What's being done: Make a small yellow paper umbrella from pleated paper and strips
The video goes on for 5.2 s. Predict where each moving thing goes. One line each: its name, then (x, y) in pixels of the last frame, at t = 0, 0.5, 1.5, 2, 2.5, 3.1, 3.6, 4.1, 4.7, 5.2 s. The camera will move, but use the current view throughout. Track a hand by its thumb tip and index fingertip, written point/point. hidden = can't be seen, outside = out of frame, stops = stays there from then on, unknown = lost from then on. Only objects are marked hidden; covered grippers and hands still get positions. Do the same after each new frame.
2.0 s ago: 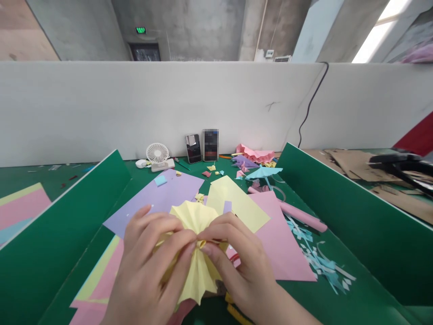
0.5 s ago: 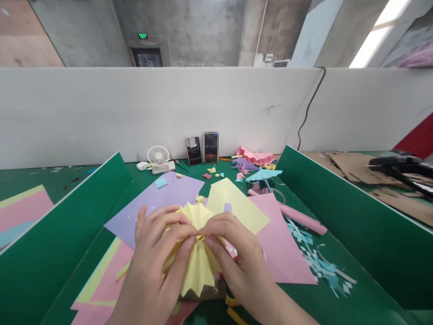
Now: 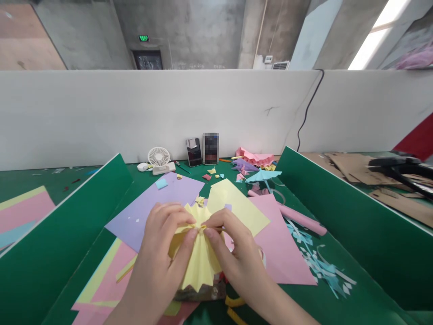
yellow pleated paper umbrella: (198, 242) (202, 224) (195, 248) (199, 252) (200, 247) (198, 240) (198, 249) (197, 252) (197, 245) (196, 245)
left hand: (189, 230)/(195, 228) (180, 248)/(176, 232) (169, 272)/(178, 258) unknown
right hand: (210, 227)/(207, 239) (221, 208)/(218, 216) (217, 222)/(211, 225) (219, 223)/(208, 229) (217, 218)/(215, 226) (219, 215)/(209, 216) (219, 218)/(212, 222) (219, 221)/(212, 225) (219, 218)/(215, 225) (215, 221)/(204, 223)

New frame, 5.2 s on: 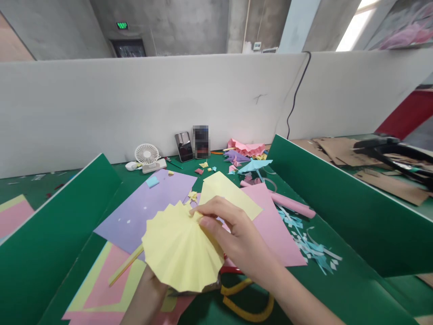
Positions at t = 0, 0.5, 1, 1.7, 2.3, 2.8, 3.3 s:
yellow pleated paper umbrella: (183, 244) (184, 248) (188, 245) (184, 254) (183, 249) (182, 257) (186, 248)
right hand: (202, 216)/(190, 220) (202, 217)/(192, 221) (201, 216)/(203, 225) (199, 219)/(187, 216) (201, 218)/(189, 219) (198, 224)/(192, 227) (198, 220)/(200, 225)

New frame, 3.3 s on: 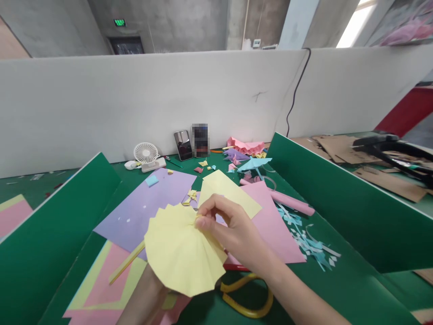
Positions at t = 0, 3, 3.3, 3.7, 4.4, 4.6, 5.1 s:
yellow pleated paper umbrella: (185, 246) (198, 256) (202, 235) (202, 235) (203, 237) (203, 237) (196, 240)
left hand: (180, 249)/(185, 229) (185, 257)/(183, 247) (158, 232)/(162, 221) (177, 241)/(181, 241) (178, 239)/(178, 229) (176, 236)/(175, 232) (168, 230)/(170, 235)
right hand: (197, 218)/(199, 223) (216, 226)/(215, 232) (220, 211)/(221, 218) (219, 212)/(218, 217) (217, 211)/(222, 219) (215, 212)/(221, 219) (211, 218)/(213, 222)

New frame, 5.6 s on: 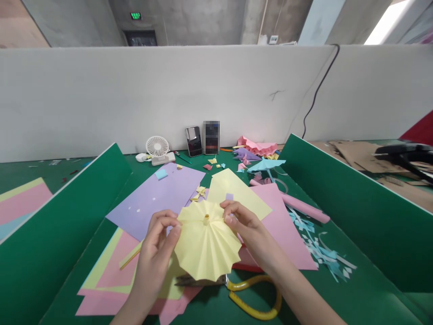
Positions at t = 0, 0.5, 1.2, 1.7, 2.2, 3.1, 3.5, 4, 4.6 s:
yellow pleated paper umbrella: (207, 237) (206, 241) (195, 226) (202, 230) (203, 229) (201, 234) stops
left hand: (176, 224)/(179, 231) (179, 227)/(181, 233) (166, 229)/(169, 231) (174, 235)/(177, 238) (176, 237)/(178, 240) (179, 239)/(183, 241) (177, 238)/(181, 239) (177, 237)/(181, 238) (181, 241)/(186, 243)
right hand: (225, 213)/(228, 222) (222, 224)/(220, 227) (223, 222)/(225, 220) (229, 218)/(227, 224) (233, 218)/(230, 222) (223, 226)/(218, 231) (216, 230)/(218, 237) (220, 229)/(218, 237) (214, 232)/(217, 240)

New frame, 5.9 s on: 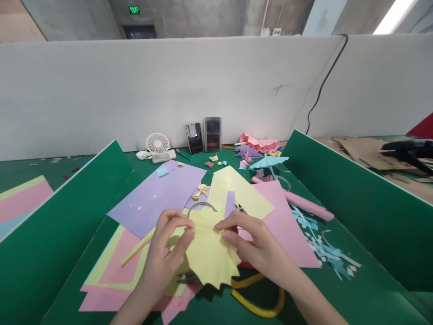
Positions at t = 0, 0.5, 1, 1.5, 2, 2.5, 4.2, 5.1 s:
yellow pleated paper umbrella: (211, 244) (211, 239) (211, 237) (210, 240) (213, 241) (215, 241) (230, 227) (207, 234)
left hand: (188, 229)/(191, 231) (194, 232)/(195, 225) (191, 230)/(194, 232) (188, 232)/(193, 234) (193, 232)/(196, 236) (196, 238)/(197, 243) (173, 226)/(185, 231) unknown
right hand: (225, 229)/(218, 232) (228, 226)/(219, 226) (226, 226)/(218, 228) (226, 224)/(219, 227) (225, 227)/(221, 233) (225, 228)/(221, 227) (233, 202)/(223, 216) (234, 220)/(216, 210)

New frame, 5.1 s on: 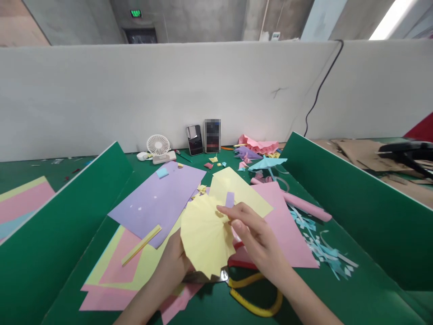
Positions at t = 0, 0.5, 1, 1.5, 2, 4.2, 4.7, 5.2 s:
yellow pleated paper umbrella: (207, 234) (199, 231) (194, 223) (190, 216) (193, 208) (201, 244) (211, 225) (219, 209)
right hand: (233, 220)/(216, 210) (239, 210)/(229, 207) (210, 237)/(205, 238) (191, 265)/(187, 270) (196, 248)/(197, 256) (221, 271)/(203, 230) unknown

